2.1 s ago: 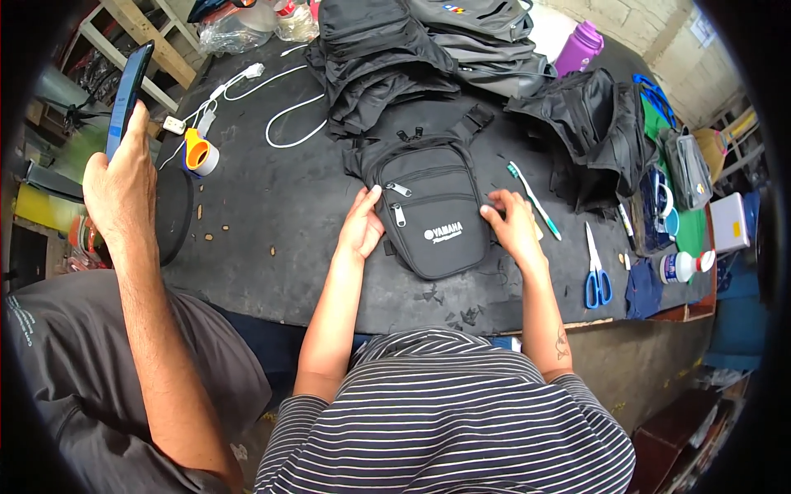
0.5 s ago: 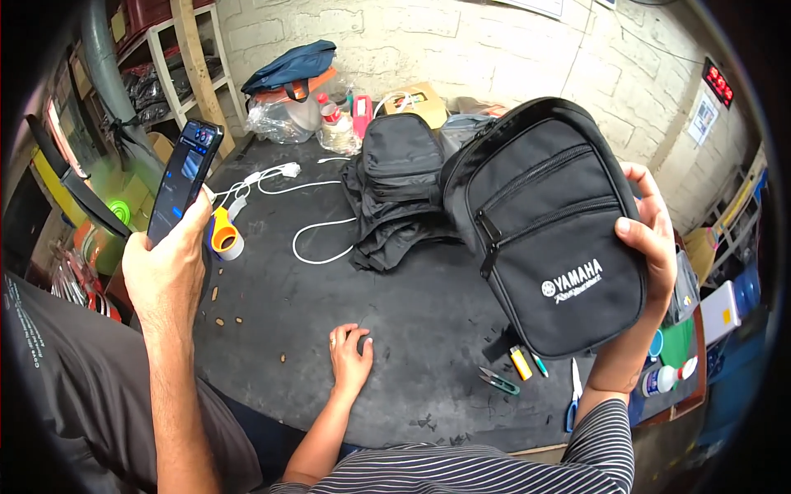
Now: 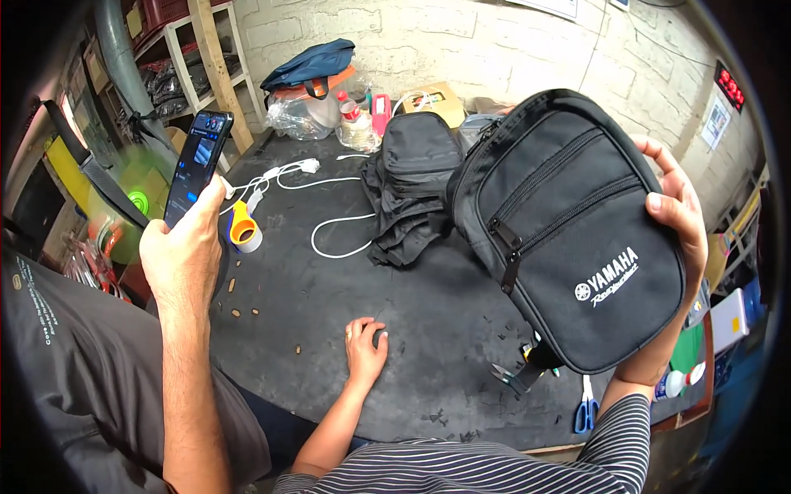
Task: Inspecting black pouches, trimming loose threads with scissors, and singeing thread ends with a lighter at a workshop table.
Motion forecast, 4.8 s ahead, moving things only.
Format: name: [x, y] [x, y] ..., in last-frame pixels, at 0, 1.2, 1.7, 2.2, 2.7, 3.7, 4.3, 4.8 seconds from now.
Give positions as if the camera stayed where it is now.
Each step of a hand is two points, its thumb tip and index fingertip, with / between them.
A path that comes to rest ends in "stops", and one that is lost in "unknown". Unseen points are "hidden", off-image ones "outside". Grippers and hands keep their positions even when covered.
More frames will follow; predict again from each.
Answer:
black Yamaha logo pouch: [571, 232] [312, 222] stops
plain black winged pouch: [417, 158] [416, 161] [411, 230] [406, 311] [377, 337] [412, 308] [415, 314] [410, 316]
green thread snips: [508, 377] [508, 377] [508, 377] [508, 377] [517, 382] [493, 354] [503, 352] [488, 361]
left hand: [385, 335]/[382, 327] [378, 331]/[377, 327] [358, 324]/[357, 318] [363, 298]/[356, 293] [414, 289]/[418, 269] [449, 343]/[450, 326] stops
right hand: [656, 199]/[629, 144] [430, 181]/[424, 168] [460, 240]/[457, 234] [515, 379]/[524, 366] [518, 384]/[525, 378] [471, 339]/[489, 327] [491, 336]/[504, 314] [479, 355]/[490, 328]

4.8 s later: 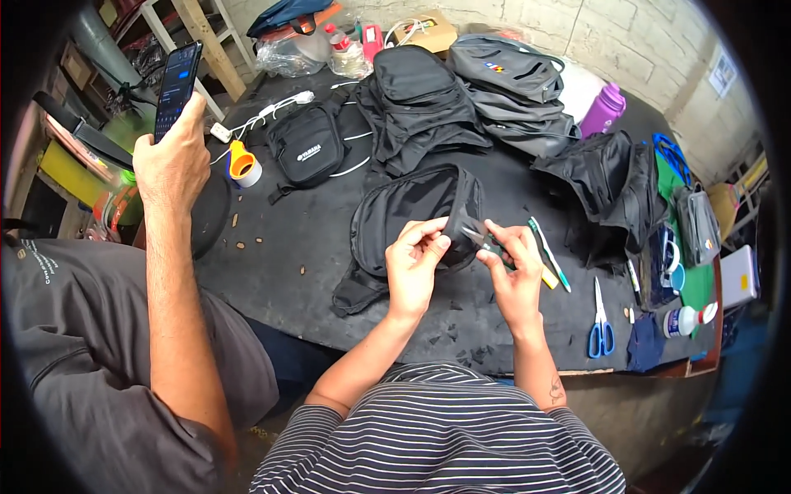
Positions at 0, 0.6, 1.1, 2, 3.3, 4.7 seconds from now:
plain black winged pouch: [410, 228] [425, 230] [469, 221] [476, 241] [436, 243] [451, 232]
green thread snips: [486, 243] [508, 228] [558, 198] [509, 213] [520, 248] [541, 267]
left hand: [449, 239]/[448, 220] [422, 247]/[428, 221] [475, 253]/[479, 227] [473, 215]/[480, 198] [486, 273]/[488, 267] [481, 244]/[484, 220]
right hand: [482, 256]/[489, 224] [486, 235]/[495, 212] [528, 202]/[535, 182] [509, 224]/[516, 203] [506, 245]/[521, 242] [514, 268]/[540, 248]

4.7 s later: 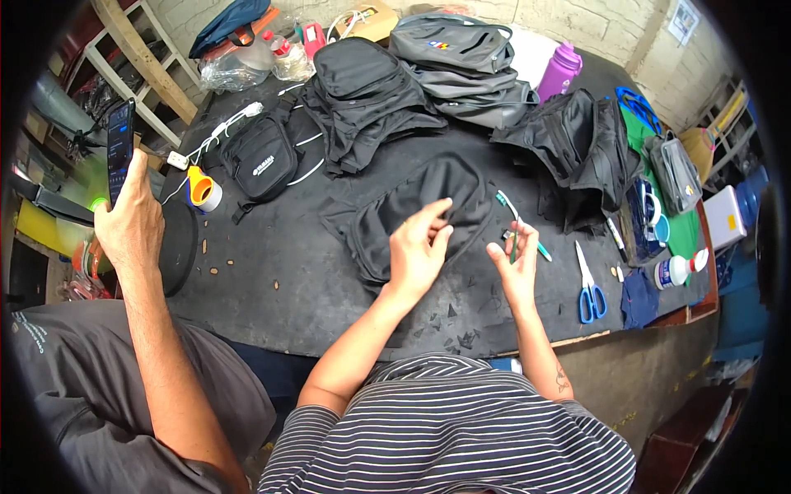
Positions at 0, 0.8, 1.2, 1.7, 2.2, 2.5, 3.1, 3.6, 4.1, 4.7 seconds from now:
plain black winged pouch: [414, 222] [435, 210] [428, 206] [436, 207] [444, 213] [444, 215] [468, 228] [447, 203] [450, 215] [421, 203]
green thread snips: [514, 243] [481, 192] [483, 190] [481, 180] [483, 203] [472, 206] [488, 202] [504, 199] [498, 179] [495, 228]
left hand: [447, 229]/[446, 204] [443, 212]/[450, 186] [432, 178]/[432, 181] [447, 197]/[445, 189] [434, 190]/[441, 192] [438, 193]/[444, 194] [423, 216]/[424, 206] [416, 201]/[424, 208] [433, 295]/[418, 278] [412, 221]/[391, 221]
right hand: [486, 247]/[511, 223] [450, 229]/[475, 169] [454, 215]/[469, 171] [474, 183]/[475, 165] [494, 213]/[497, 199] [486, 214]/[485, 208] [542, 160]/[514, 152] [466, 231]/[475, 147] [482, 217]/[479, 156] [484, 229]/[475, 218]

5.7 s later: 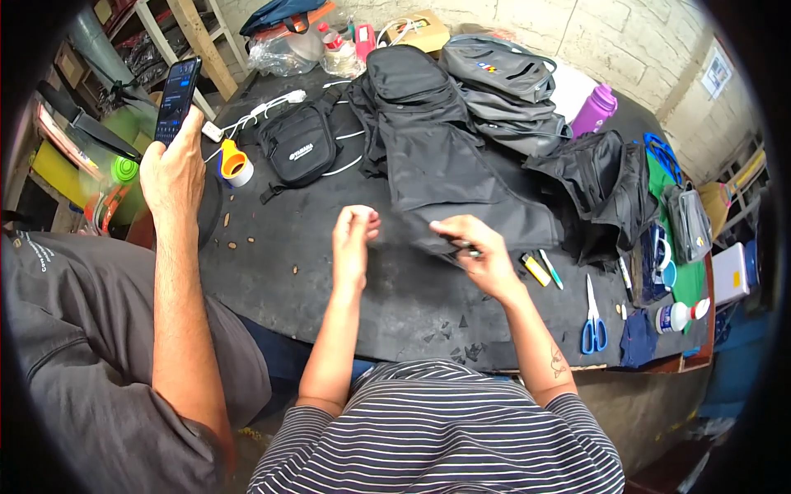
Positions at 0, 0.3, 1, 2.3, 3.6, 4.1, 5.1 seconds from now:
plain black winged pouch: [451, 191] [439, 223] [441, 225] [440, 223] [428, 229] [424, 227] [436, 277]
green thread snips: [467, 249] [462, 253] [451, 259] [385, 288] hidden [537, 281] [445, 204]
left hand: [366, 211]/[374, 216] [344, 240]/[350, 240] [373, 254]/[373, 255] [361, 288]/[360, 291] [349, 266]/[339, 247] [392, 161]/[404, 155] [415, 195]/[433, 177]
right hand: [462, 259]/[440, 231] [472, 258]/[472, 258] [443, 261]/[452, 241] [392, 297]/[397, 282] [526, 263]/[535, 249] [543, 293]/[547, 279] [446, 214]/[455, 199]

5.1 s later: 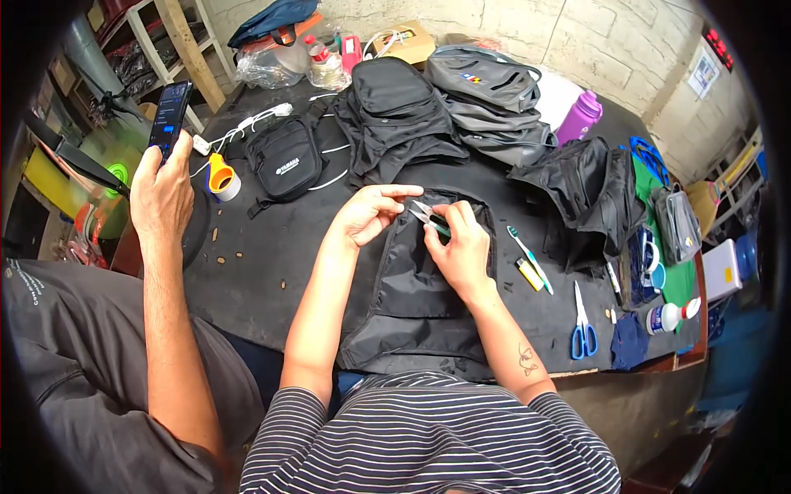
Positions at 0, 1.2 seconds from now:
green thread snips: [429, 219] [538, 298]
left hand: [399, 210]/[417, 191] [385, 262]/[385, 251]
right hand: [430, 229]/[439, 214] [448, 339]/[445, 292]

